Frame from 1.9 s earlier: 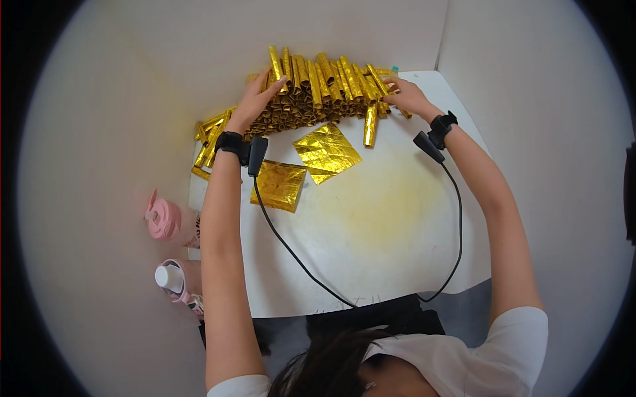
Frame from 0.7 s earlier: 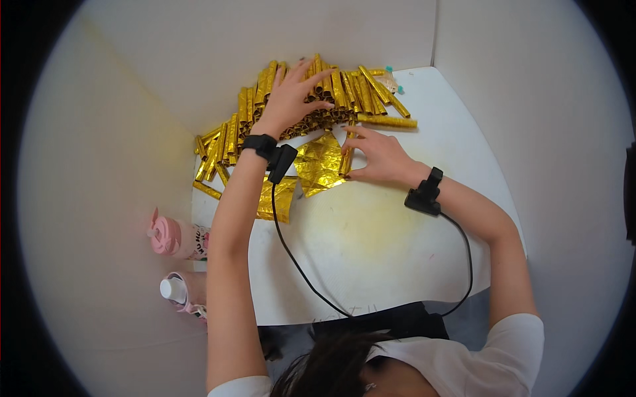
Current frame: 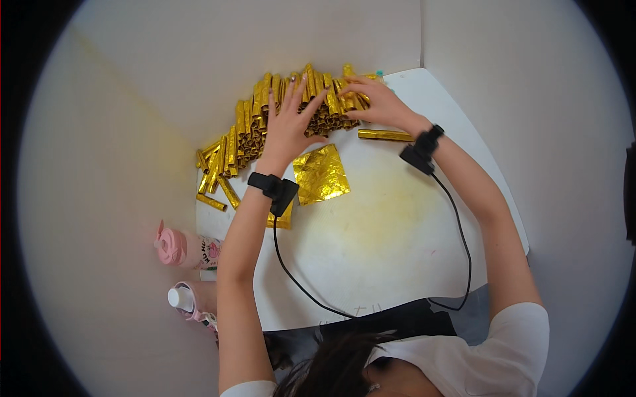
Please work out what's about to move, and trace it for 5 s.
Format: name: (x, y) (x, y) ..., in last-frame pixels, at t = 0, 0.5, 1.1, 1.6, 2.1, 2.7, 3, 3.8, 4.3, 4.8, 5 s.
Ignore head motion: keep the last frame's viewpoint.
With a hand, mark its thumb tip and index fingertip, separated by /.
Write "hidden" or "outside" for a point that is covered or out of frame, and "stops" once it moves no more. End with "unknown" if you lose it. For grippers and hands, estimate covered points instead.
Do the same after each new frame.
gold foil tube: (366, 77) (366, 77) (366, 77) (354, 81) (359, 79) (370, 57) (404, 55) (382, 98) (383, 102) (397, 103) (427, 110)
left hand: (324, 136)/(327, 88) (324, 135)/(341, 92) (382, 128)/(371, 92) (385, 123)/(381, 100) (380, 119)/(378, 99) (377, 116)/(375, 98) (378, 106)/(371, 91) (367, 110)/(363, 97) (375, 108)/(374, 89) (372, 124)/(372, 96) (363, 114)/(363, 84)
right hand: (351, 114)/(349, 98) (396, 124)/(393, 100) (387, 88)/(377, 77) (370, 79)/(371, 76) (373, 75)/(370, 72) (392, 52)/(388, 48) (422, 51)/(414, 44) (381, 81)/(385, 86) (379, 87)/(386, 88) (390, 82)/(389, 88) (396, 98)/(395, 105)

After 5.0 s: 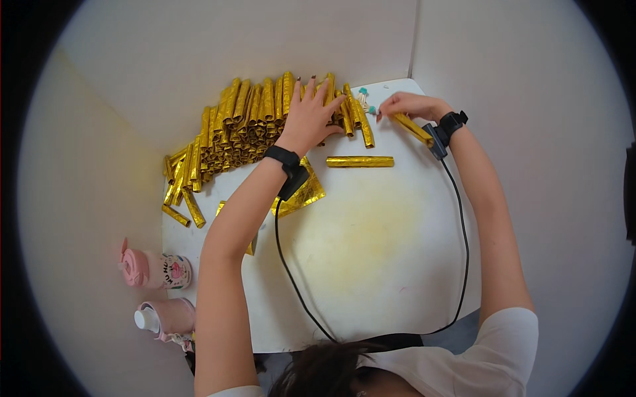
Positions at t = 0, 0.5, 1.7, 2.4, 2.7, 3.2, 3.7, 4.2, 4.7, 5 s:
gold foil tube: (360, 162) (360, 162) (360, 162) (376, 135) (366, 121) hidden hidden hidden hidden hidden
gold foil tube: (413, 129) (409, 134) (269, 94) hidden hidden hidden hidden hidden hidden hidden
gold foil tube: hidden hidden hidden hidden hidden hidden hidden hidden (242, 101) (347, 221)
gold foil tube: hidden hidden hidden hidden hidden hidden hidden hidden (233, 89) (394, 165)
left hand: (342, 127)/(344, 94) (354, 134)/(360, 107) (250, 121)/(232, 102) (208, 164)/(199, 154) (191, 153)/(183, 153) (196, 155)/(175, 152) (209, 152)/(190, 161) (189, 156)/(186, 157) (238, 75)/(232, 78) (217, 112)/(204, 98)
right hand: (381, 111)/(378, 118) (381, 114)/(376, 116) (274, 91)/(278, 75) (372, 133)/(370, 121) (313, 85)/(324, 61) (315, 172)/(304, 148) (355, 225)/(344, 222) (348, 226)/(337, 228) (346, 230)/(336, 230) (343, 230)/(334, 231)

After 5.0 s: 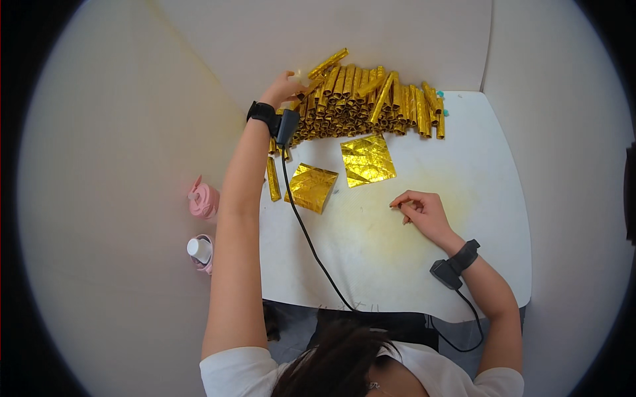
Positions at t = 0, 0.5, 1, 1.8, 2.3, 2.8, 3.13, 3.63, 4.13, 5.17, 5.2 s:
left hand: (309, 88)/(296, 74) (312, 103)/(304, 88) (328, 72)/(311, 81) (308, 85)/(301, 71) (315, 81)/(313, 74) (305, 75)/(308, 74) (291, 82)/(288, 86) (277, 100)/(263, 102) (275, 130)/(264, 131) (283, 108)/(270, 101) (278, 116)/(266, 108)

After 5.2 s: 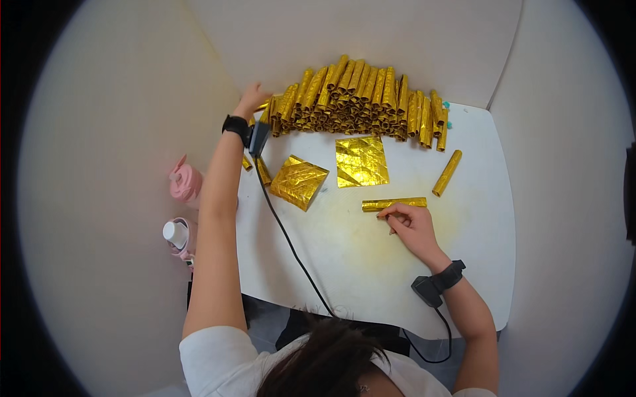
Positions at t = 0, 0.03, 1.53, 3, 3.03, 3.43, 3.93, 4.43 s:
gold foil tube: hidden hidden (249, 105) (372, 79) (372, 79) (375, 80) (394, 74) hidden
left hand: (285, 95)/(273, 86) (278, 102)/(267, 93) (254, 117)/(251, 114) (312, 117)/(314, 73) (313, 117)/(316, 72) (365, 98)/(367, 77) (386, 118)/(395, 100) (430, 149)/(447, 133)
right hand: (396, 218)/(389, 216) (395, 218)/(388, 216) (389, 218)/(381, 216) (388, 217)/(382, 216) (389, 218)/(383, 217) (388, 214)/(382, 205) (384, 214)/(388, 211) (381, 220)/(385, 215)

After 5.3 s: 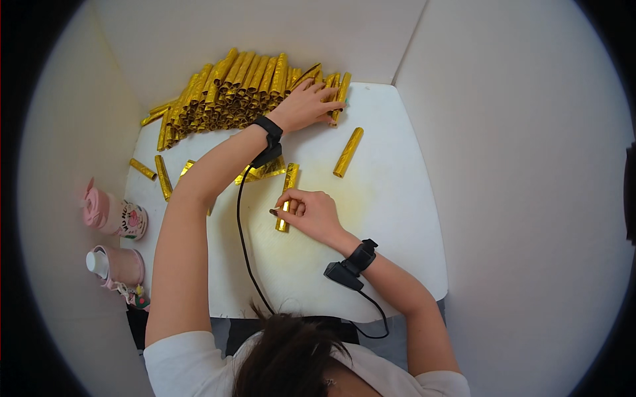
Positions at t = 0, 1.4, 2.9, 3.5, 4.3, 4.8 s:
gold foil tube: (287, 198) (306, 195) (338, 93) hidden hidden hidden
gold foil tube: (348, 152) (348, 152) (348, 152) (344, 139) hidden hidden
gold foil tube: (163, 178) (163, 178) (167, 167) (174, 108) hidden hidden
gold foil tube: (142, 169) (142, 169) (142, 169) (142, 169) (142, 169) (148, 136)
left hand: (334, 125)/(344, 106) (246, 327)/(312, 331) (181, 176)/(162, 158) (188, 126)/(173, 106) (168, 141)/(157, 132) (159, 146)/(149, 126)
right hand: (278, 213)/(284, 208) (302, 209)/(300, 205) (331, 76)/(339, 72) (350, 141)/(364, 123) (280, 138)/(278, 119) (285, 156)/(280, 142)

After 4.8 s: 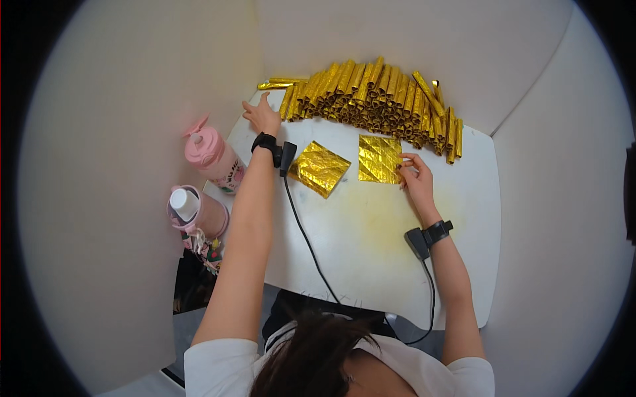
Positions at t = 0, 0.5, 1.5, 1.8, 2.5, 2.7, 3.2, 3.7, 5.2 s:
gold foil tube: (272, 99) (291, 74) hidden hidden hidden hidden hidden hidden hidden
small bunch of gold foil tubes: (281, 83) (295, 81) (289, 90) (289, 92) (283, 99) (284, 96) (324, 56) (342, 58) hidden
left hand: (271, 115)/(266, 93) (275, 87)/(285, 68) (279, 98)/(273, 93) (277, 101)/(273, 93) (278, 101)/(271, 104) (276, 100)/(270, 104) (318, 52)/(307, 53) (333, 57)/(319, 53) (275, 73)/(269, 72)
right hand: (401, 169)/(400, 156) (400, 173)/(397, 163) (395, 172)/(391, 170) (394, 172)/(391, 169) (392, 172)/(388, 168) (394, 172)/(390, 169) (392, 171)/(389, 168) (390, 172)/(385, 168) (372, 187)/(374, 155)

